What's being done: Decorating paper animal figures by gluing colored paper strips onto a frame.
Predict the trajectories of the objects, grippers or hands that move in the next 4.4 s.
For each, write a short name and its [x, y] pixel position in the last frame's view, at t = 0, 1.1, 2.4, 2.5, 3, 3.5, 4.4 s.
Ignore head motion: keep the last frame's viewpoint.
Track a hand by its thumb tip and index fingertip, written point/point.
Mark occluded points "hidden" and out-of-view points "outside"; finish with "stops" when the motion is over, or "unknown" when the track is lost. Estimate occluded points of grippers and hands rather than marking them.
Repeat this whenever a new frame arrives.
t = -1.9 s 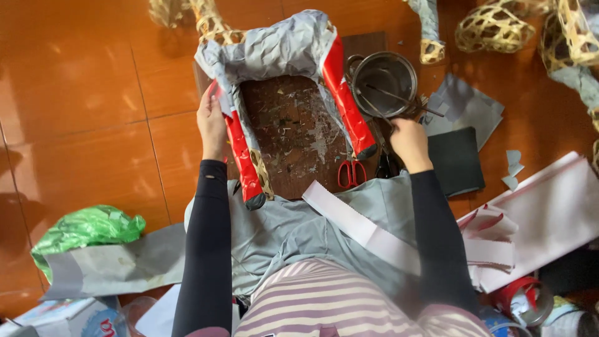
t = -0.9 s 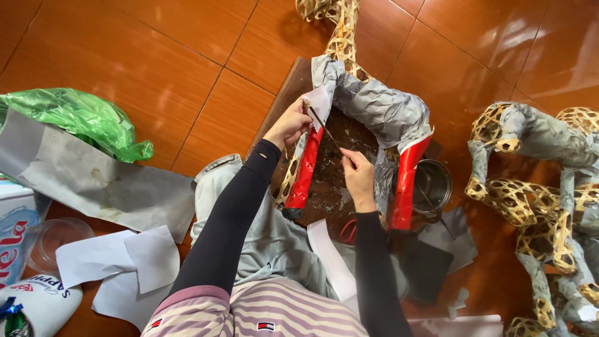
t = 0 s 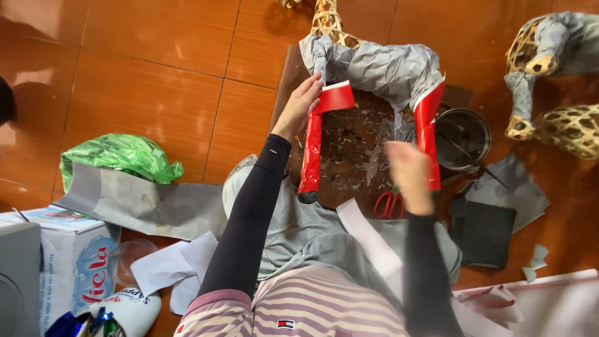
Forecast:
paper-covered bamboo animal figure with red legs: [379, 70] [378, 64] [397, 49] [385, 50] [350, 36] [330, 65] [331, 68]
red paper strip with white back: [332, 97] [317, 100] [345, 63] [348, 52] [393, 109] [349, 139] [344, 138]
left hand: [316, 83]/[320, 74] [322, 102]/[312, 92] [307, 152]/[312, 146] [303, 149]/[313, 146] [367, 167]/[357, 139] [319, 156]/[332, 155] [317, 183]/[321, 182]
right hand: [391, 148]/[389, 143] [319, 91]/[322, 90] [338, 114]/[336, 99] [366, 114]/[352, 98] [419, 214]/[420, 208] [472, 253]/[470, 255] [479, 245]/[481, 248]

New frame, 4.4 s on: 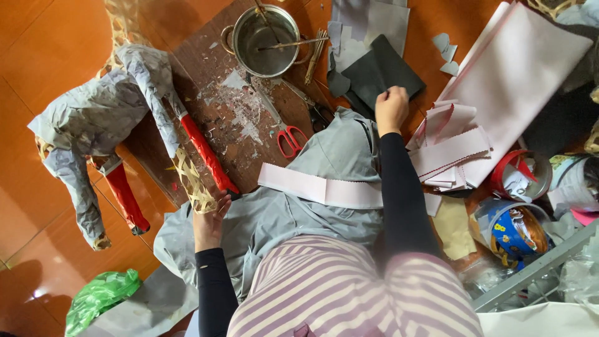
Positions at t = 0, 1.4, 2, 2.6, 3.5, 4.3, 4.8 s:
paper-covered bamboo animal figure with red legs: [98, 112] [72, 110] stops
dark gray paper sheet: [382, 73] [381, 86] [349, 102] [318, 93] [254, 162] [204, 184] [200, 181]
stack of dark gray paper sheets: [376, 80] [353, 85] [379, 75] [376, 73] [330, 87] stops
red paper strip with white back: [195, 136] [179, 133] stops
left hand: [206, 193]/[213, 186] [344, 146]/[325, 111] [330, 115]/[320, 93] [312, 117]/[309, 105] [244, 188]/[252, 176] [183, 197]/[202, 182] [207, 190]/[204, 181]
right hand: [383, 93]/[386, 93] [363, 114]/[370, 100] [364, 123]/[368, 98] [389, 93]/[398, 84] [261, 169]/[260, 158] [213, 205]/[204, 204] [195, 175]/[200, 171]

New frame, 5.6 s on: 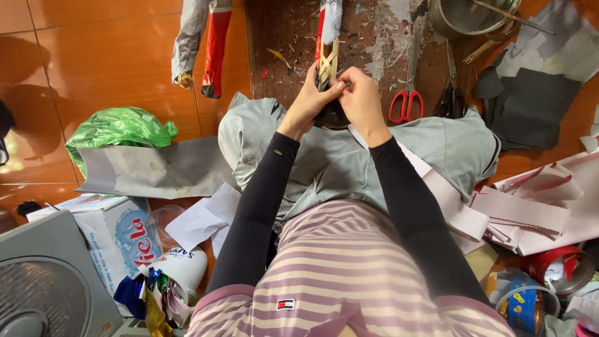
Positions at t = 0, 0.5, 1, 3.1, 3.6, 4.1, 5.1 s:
paper-covered bamboo animal figure with red legs: [330, 23] [327, 25] [331, 30] outside outside outside outside
dark gray paper sheet: [330, 108] [342, 115] [327, 113] [342, 102] [342, 102] [342, 102] [343, 117]
long red paper strip with white back: hidden hidden hidden [472, 104] [475, 103] [482, 100] [460, 56]
left hand: [340, 83]/[325, 58] [341, 96]/[331, 74] [335, 91]/[330, 79] unknown
right hand: [334, 82]/[341, 84] [343, 141]/[344, 136] [342, 106]/[346, 92] [483, 107]/[478, 106] [487, 102]/[481, 102] [496, 96]/[495, 91] [468, 7]/[460, 3]

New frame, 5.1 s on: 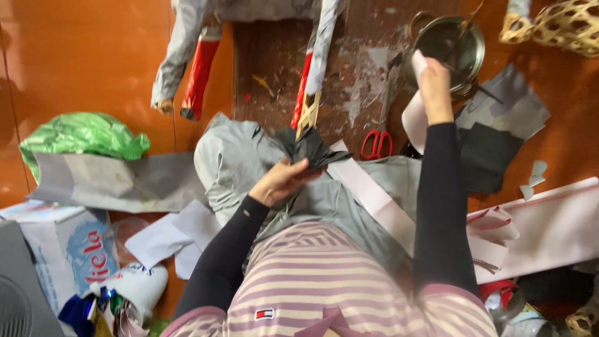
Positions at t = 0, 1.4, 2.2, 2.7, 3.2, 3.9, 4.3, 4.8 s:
paper-covered bamboo animal figure with red legs: [271, 9] [317, 75] [315, 75] [316, 75] [316, 75] [316, 74] [315, 73] [318, 77]
dark gray paper sheet: [312, 150] [298, 162] [294, 148] [294, 140] [302, 157] [308, 157] stops
long red paper strip with white back: [416, 108] [358, 154] [358, 153] [356, 152] [358, 153] [360, 149] [338, 143] [347, 141]
left hand: [305, 161]/[317, 158] [293, 119]/[309, 129] [292, 145]/[297, 148] [289, 146]/[291, 144] [297, 151]/[301, 141] [291, 151]/[297, 142] [302, 148]/[301, 143] [297, 145]/[302, 143]
right hand: [424, 69]/[418, 64] [307, 155]/[297, 140] [307, 150]/[301, 130] [309, 149]/[301, 129] [308, 149]/[302, 129] [307, 156]/[296, 132] [340, 158]/[331, 150] [339, 147]/[339, 138]

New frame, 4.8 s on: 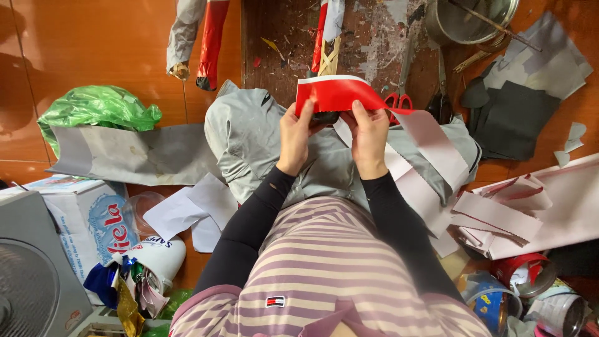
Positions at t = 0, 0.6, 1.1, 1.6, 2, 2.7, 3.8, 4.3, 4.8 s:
paper-covered bamboo animal figure with red legs: [332, 19] [335, 20] [334, 15] [335, 7] [336, 5] [342, 10] outside outside outside
dark gray paper sheet: [325, 119] [326, 119] [326, 124] hidden hidden [332, 124] hidden [324, 135] [327, 139]
long red paper strip with white back: [365, 95] [370, 97] [375, 101] [395, 94] [410, 70] [404, 91] [419, 90] [396, 87] [374, 104]
left hand: [309, 102]/[316, 100] [308, 99]/[312, 100] [318, 102]/[317, 88] [339, 105]/[329, 89] [342, 110]/[331, 91] [322, 96]/[328, 90] [347, 100]/[344, 69] [335, 109]/[320, 94] [335, 111]/[313, 80]
right hand: [356, 102]/[356, 92] [354, 102]/[354, 93] [353, 104]/[350, 97] [385, 100]/[386, 90] [363, 121]/[362, 96] [324, 86]/[322, 79] [347, 101]/[343, 106] [346, 109]/[339, 118] [322, 78]/[314, 87]

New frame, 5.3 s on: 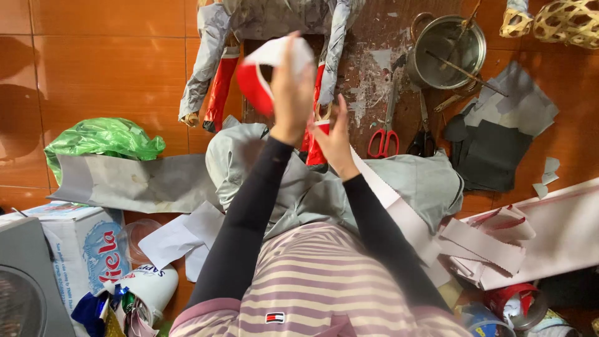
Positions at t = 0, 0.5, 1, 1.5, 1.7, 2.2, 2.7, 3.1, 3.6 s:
dark gray paper sheet: [317, 168] [320, 167] [313, 172] [320, 181] [318, 180] [313, 174] [308, 178] stops
long red paper strip with white back: [262, 75] [364, 118] [364, 113] [309, 119] [303, 99] [362, 96] [356, 91] [305, 108] [305, 44]
left hand: [309, 69]/[296, 40] [329, 117]/[314, 98] [328, 128]/[313, 112] [337, 155]/[311, 110] [318, 116]/[288, 81] [340, 95]/[321, 61] [330, 118]/[317, 100] [334, 138]/[311, 93] [317, 62]/[293, 22]
right hand: [319, 118]/[324, 104] [342, 116]/[334, 123] [339, 122]/[333, 125] [319, 113]/[315, 116] [320, 109]/[316, 105] [342, 106]/[336, 114] [340, 116]/[333, 121] [321, 93]/[314, 93] [315, 98]/[331, 79]

